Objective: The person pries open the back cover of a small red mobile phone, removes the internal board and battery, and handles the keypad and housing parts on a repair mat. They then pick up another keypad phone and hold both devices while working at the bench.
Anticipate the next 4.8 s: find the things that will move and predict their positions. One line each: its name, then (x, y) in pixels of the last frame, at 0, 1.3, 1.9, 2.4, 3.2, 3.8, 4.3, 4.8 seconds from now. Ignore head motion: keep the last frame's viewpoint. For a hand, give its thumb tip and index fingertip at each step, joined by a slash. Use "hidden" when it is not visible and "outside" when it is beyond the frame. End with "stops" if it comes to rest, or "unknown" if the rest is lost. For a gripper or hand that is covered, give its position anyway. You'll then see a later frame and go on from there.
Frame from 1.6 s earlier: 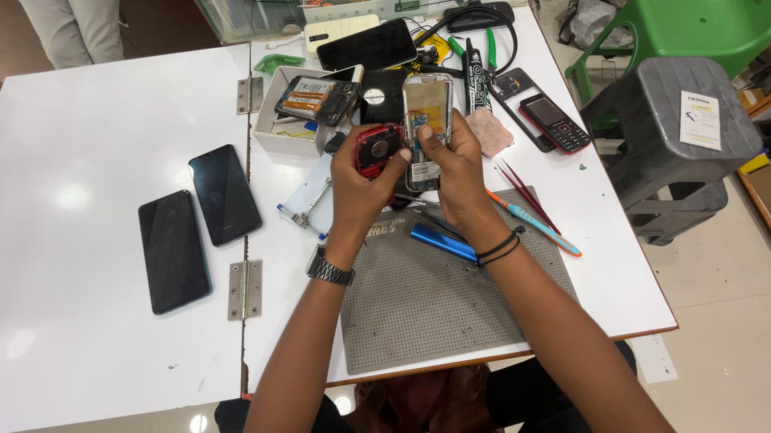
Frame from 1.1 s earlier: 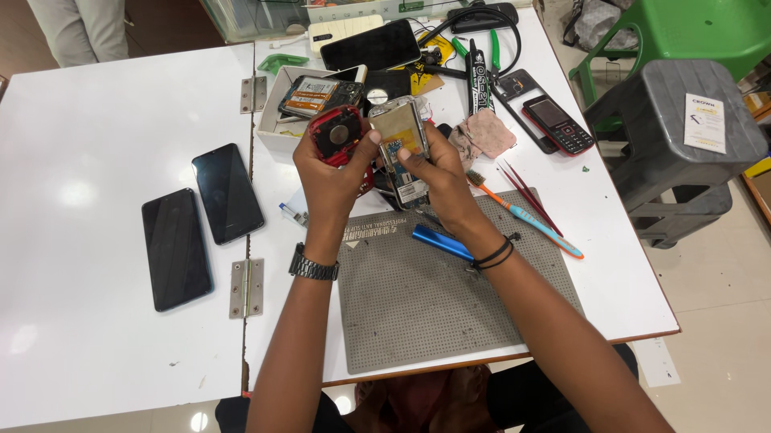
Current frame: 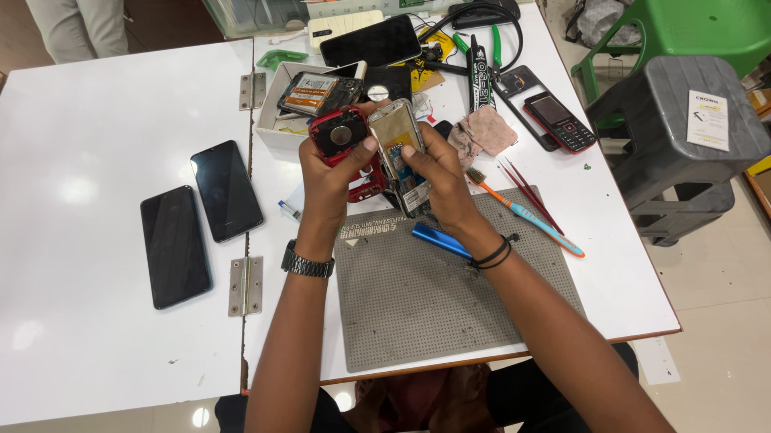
red phone back housing with speaker: (347, 148) (349, 151) (353, 144) (341, 144) (306, 140) (274, 141) (278, 143) (284, 141)
keypad phone body with circuit board: (402, 154) (405, 148) (405, 147) (397, 148) (369, 144) (346, 136) (350, 133) (354, 137)
left hand: (376, 140)/(371, 108) (379, 143)/(376, 115) (385, 140)/(380, 117) (379, 135)/(356, 110) (350, 120)/(324, 113) (305, 106)/(281, 105) (311, 110)/(285, 107) (320, 109)/(295, 104)
right hand: (400, 136)/(381, 127) (379, 162)/(403, 125) (383, 162)/(405, 127) (390, 148)/(392, 128) (374, 158)/(363, 142) (365, 163)/(353, 140) (363, 169)/(366, 124) (359, 175)/(363, 136)

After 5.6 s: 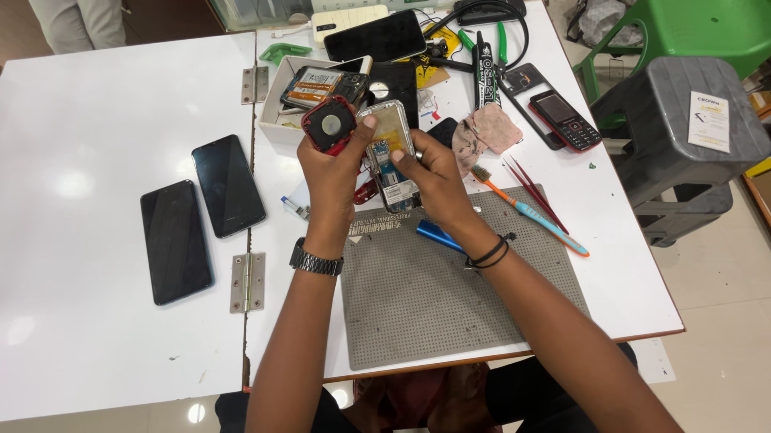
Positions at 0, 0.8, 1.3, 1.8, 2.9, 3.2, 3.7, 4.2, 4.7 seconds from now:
red phone back housing with speaker: (336, 136) (388, 168) (383, 157) (368, 141) hidden hidden hidden hidden (336, 173)
keypad phone body with circuit board: (392, 156) (397, 138) (379, 139) (378, 138) (381, 151) (378, 153) (379, 153) (351, 156) (344, 186)
left hand: (371, 118)/(359, 114) (361, 112)/(399, 114) (357, 124)/(388, 116) (330, 128)/(394, 113) (337, 122)/(375, 112) (323, 125)/(369, 108) (330, 126)/(372, 111) (282, 134)/(339, 122) (277, 120)/(303, 142)
right hand: (382, 141)/(372, 133) (396, 145)/(403, 117) (388, 162)/(383, 122) (384, 165)/(380, 120) (373, 179)/(373, 121) (371, 180)/(374, 123) (377, 183)/(374, 126) (359, 174)/(379, 174) (355, 207)/(369, 183)

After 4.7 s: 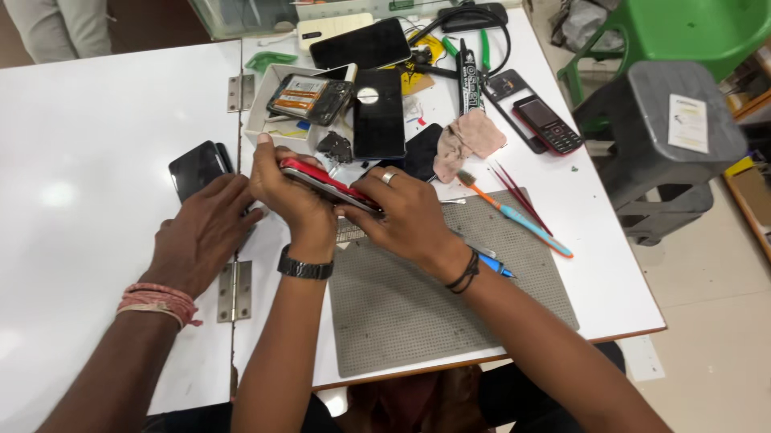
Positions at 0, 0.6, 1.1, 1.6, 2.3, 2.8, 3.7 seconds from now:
red phone back housing with speaker: (323, 179) (384, 124) hidden hidden hidden hidden hidden
keypad phone body with circuit board: (331, 192) (374, 149) (420, 136) (423, 135) (458, 120) (447, 126) (445, 127)
left hand: (262, 127)/(290, 149) (175, 180)/(205, 152) (222, 174)/(256, 160) (281, 222)/(327, 199) (384, 331)/(346, 285) (388, 356)/(353, 276) (351, 293)/(349, 272)
right hand: (342, 212)/(356, 189) (384, 153)/(389, 149) (425, 123)/(410, 125) (425, 117)/(417, 128) (472, 91)/(450, 98) (456, 98)/(437, 105) (455, 99)/(433, 108)

